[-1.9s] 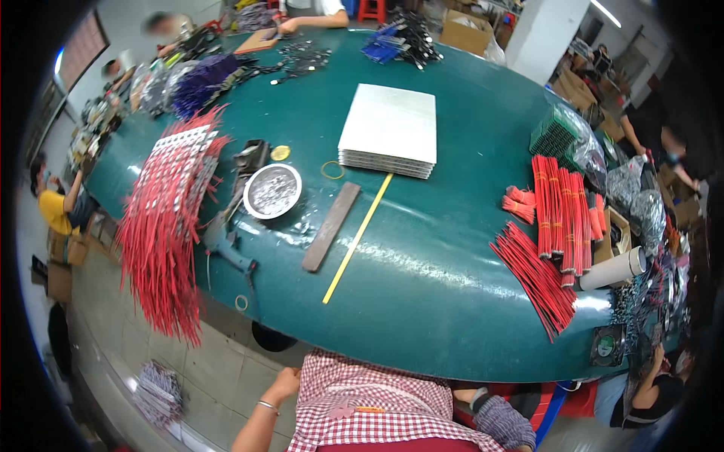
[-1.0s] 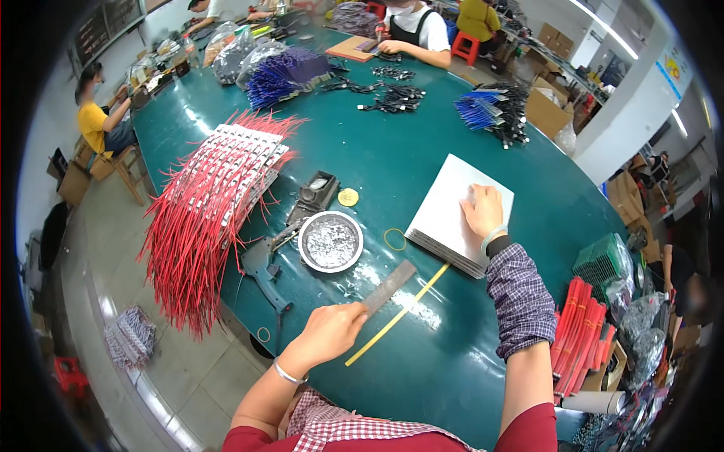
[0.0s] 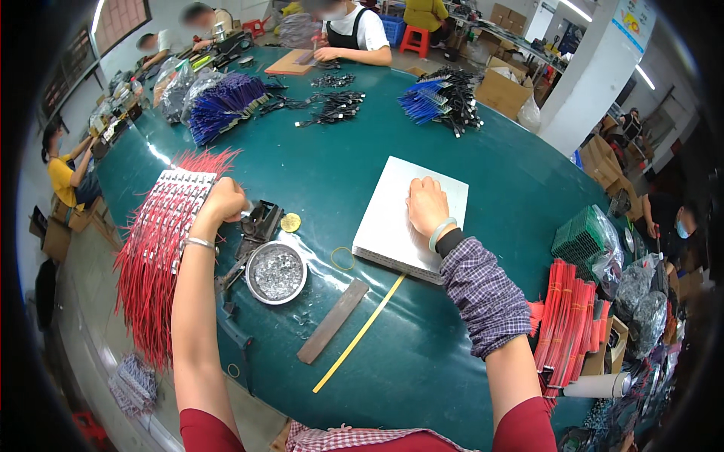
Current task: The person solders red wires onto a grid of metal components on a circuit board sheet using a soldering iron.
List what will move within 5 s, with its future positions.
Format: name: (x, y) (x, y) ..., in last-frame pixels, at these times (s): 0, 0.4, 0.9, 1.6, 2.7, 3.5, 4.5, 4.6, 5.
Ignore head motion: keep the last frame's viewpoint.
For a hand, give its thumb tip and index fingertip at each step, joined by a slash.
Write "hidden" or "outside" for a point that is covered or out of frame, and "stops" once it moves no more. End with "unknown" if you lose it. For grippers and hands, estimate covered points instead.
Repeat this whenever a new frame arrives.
white utility knife: (244, 214) (355, 194) (368, 204) (393, 239) (437, 242) (338, 235) stops
stack of white circuit board sheets: (411, 215) (412, 216) (419, 221) (435, 231) (435, 230) (443, 233) stops
white circuit board sheet: (411, 211) (412, 213) (420, 219) (435, 230) (435, 229) (443, 230) (438, 227) (437, 229) (436, 233)
clear plastic wrap: hidden hidden hidden (427, 226) (475, 234) (486, 261) (485, 271) (467, 256) (373, 193)
left hand: (247, 204)/(241, 203) (348, 205)/(345, 207) (366, 220)/(362, 220) (392, 247)/(394, 249) (427, 246)/(419, 244) (398, 240)/(383, 219) (403, 224)/(383, 192) (409, 203)/(395, 178) (360, 177)/(355, 177)
right hand: (407, 201)/(415, 191) (425, 204)/(437, 194) (434, 213)/(445, 203) (452, 209)/(454, 204) (483, 209)/(483, 210) (493, 262)/(497, 262) (492, 269)/(500, 251) (462, 267)/(475, 240) (438, 284)/(446, 248)

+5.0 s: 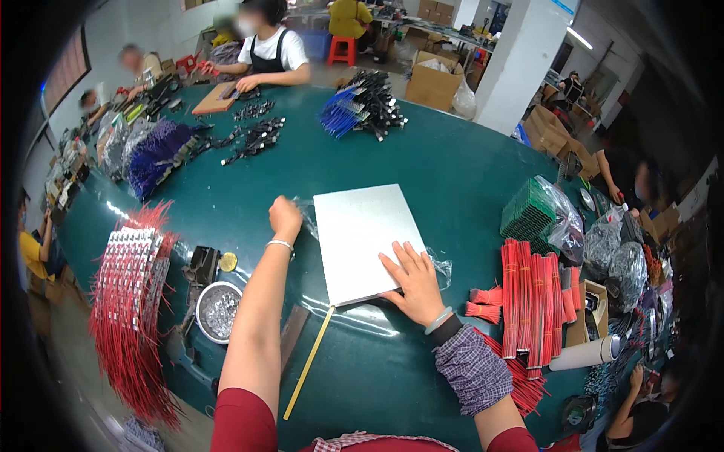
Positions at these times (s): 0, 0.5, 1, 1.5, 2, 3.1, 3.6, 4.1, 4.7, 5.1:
flat brown metal bar: (292, 336) (292, 336) (292, 336) (292, 336) (292, 336) (292, 336) (292, 336) (297, 341) (340, 369) (326, 362)
long yellow strip: (309, 363) (309, 363) (312, 349) (309, 361) (296, 386) (265, 340) (269, 352) stops
white circuit board sheet: (369, 243) (437, 186) (431, 320) (412, 373) hidden (393, 388) (386, 392) (385, 389) (345, 382) (334, 384)
left hand: (292, 201)/(288, 202) (301, 286)/(298, 270) (302, 364)/(304, 354) (303, 361)/(292, 357) (291, 398)/(287, 391) (251, 358)/(249, 349) (289, 350)/(275, 330) (296, 359)/(294, 336) (335, 387)/(339, 368) (322, 382)/(326, 364)
right hand: (384, 292)/(382, 255) (469, 229)/(461, 220) (484, 363)/(472, 341) (461, 408)/(449, 391) unknown

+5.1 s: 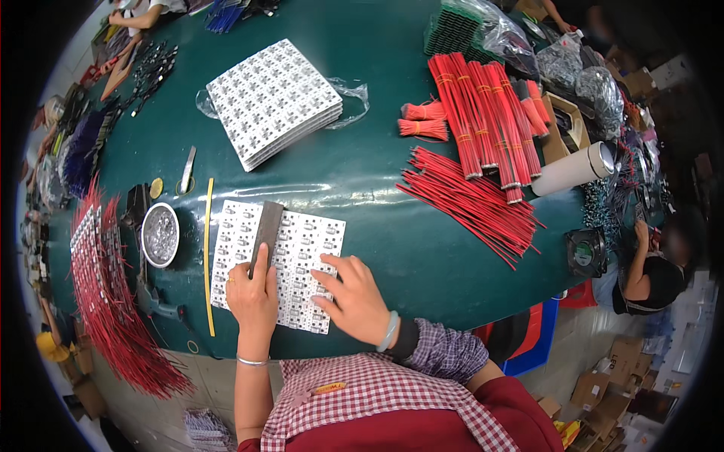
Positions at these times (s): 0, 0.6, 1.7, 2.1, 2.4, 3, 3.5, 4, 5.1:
flat brown metal bar: (265, 245) (266, 251) (265, 261) stops
bundle of short red wires: (423, 129) (413, 124) (351, 244) (336, 256) (321, 233) (335, 146) (331, 152) stops
yellow rubber band: hidden hidden (346, 238) (310, 247) (209, 240) (168, 281) (166, 292) stops
teal soldering gun: (150, 301) (150, 301) (150, 301) (150, 301) (150, 301) (150, 301) (150, 301) (150, 301) (149, 400)
left hand: (272, 270)/(264, 246) (255, 280)/(247, 261) (335, 240)/(334, 236) (304, 235)/(300, 243) (221, 230)/(217, 237) (179, 282)/(173, 275) (169, 301)/(165, 296) (167, 305)/(162, 302) (158, 381)/(155, 383)
right hand: (319, 296)/(317, 270) (414, 131)/(411, 120) (357, 222)/(324, 220) (337, 256)/(322, 256) (317, 248)/(307, 214) (335, 157)/(330, 133) (340, 152)/(337, 134) (433, 97)/(432, 92) (332, 140)/(329, 137)

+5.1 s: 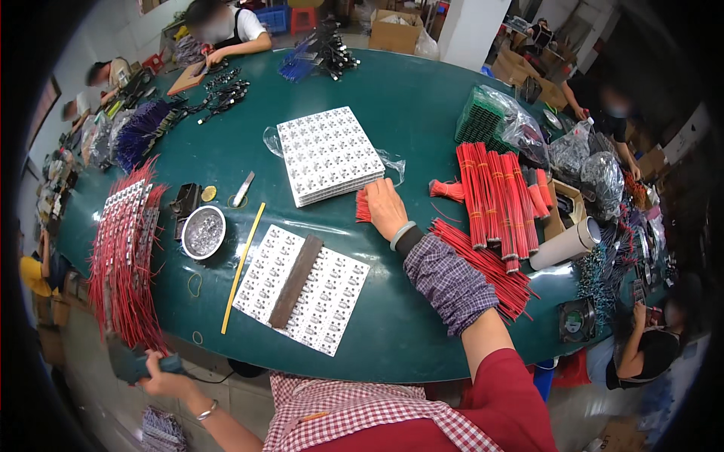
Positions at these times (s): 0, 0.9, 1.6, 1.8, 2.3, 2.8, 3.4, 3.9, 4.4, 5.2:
teal soldering gun: (134, 364) outside (301, 317) (317, 320) (322, 320) (324, 316) (319, 319) (319, 319) (324, 321) (312, 326)
right hand: (371, 199)/(369, 195) (368, 188)/(362, 185) (389, 276)/(383, 270) (386, 283)/(380, 275) (381, 283)/(376, 275) stops

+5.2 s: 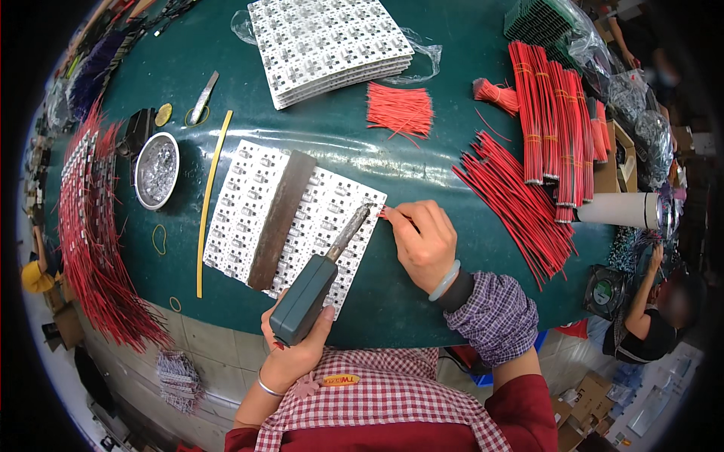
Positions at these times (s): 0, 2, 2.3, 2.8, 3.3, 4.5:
teal soldering gun: (305, 297) (310, 309) (314, 307) (301, 313) (303, 318) (306, 321)
small bunch of short red wires: (385, 212) (379, 230) (378, 230) (378, 229) (377, 237) (376, 239)
left hand: (331, 310)/(321, 297) (328, 319)/(320, 305) (328, 320)/(321, 313) (321, 323)/(315, 310) (321, 329)/(315, 314) (324, 330)/(318, 323)
right hand: (396, 221)/(392, 209) (391, 240)/(384, 228) (391, 239)/(384, 227) (390, 238)/(384, 227) (390, 248)/(382, 238) (388, 249)/(381, 240)

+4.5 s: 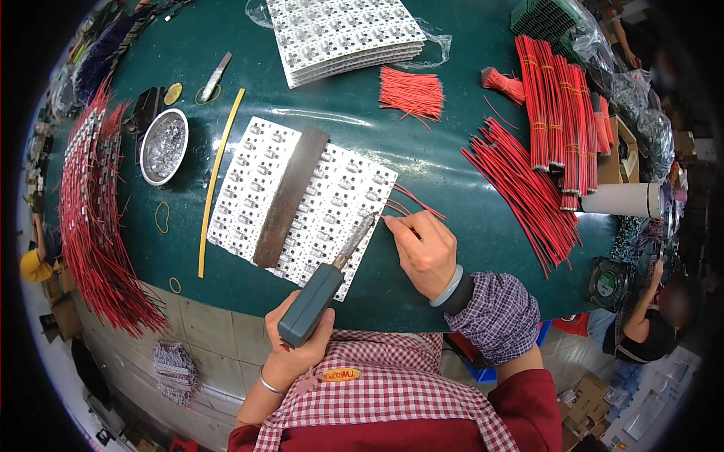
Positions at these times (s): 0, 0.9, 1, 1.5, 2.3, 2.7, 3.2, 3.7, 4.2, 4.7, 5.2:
teal soldering gun: (311, 303) (301, 311) (300, 314) (307, 314) (307, 316) (306, 315) (303, 309) (309, 304) (314, 303) (303, 310) (300, 321)
small bunch of short red wires: (386, 219) (397, 232) (401, 234) (399, 238) (398, 241) (400, 243) (394, 229) (384, 222) (384, 221) (384, 221) (374, 247)
left hand: (330, 313)/(324, 305) (322, 320)/(314, 302) (321, 321)/(312, 304) (324, 323)/(315, 309) (324, 325)/(317, 313) (324, 325)/(318, 309) (323, 318)/(315, 302) (326, 313)/(319, 299) (327, 312)/(321, 302) (324, 319)/(317, 304) (318, 329)/(310, 314)
right hand: (397, 230)/(391, 219) (416, 244)/(413, 234) (417, 247)/(414, 238) (416, 251)/(415, 243) (415, 253)/(414, 246) (418, 257)/(416, 249) (406, 239)/(402, 230) (391, 231)/(390, 225) (391, 231)/(391, 226) (392, 230)/(392, 224) (382, 253)/(382, 250)

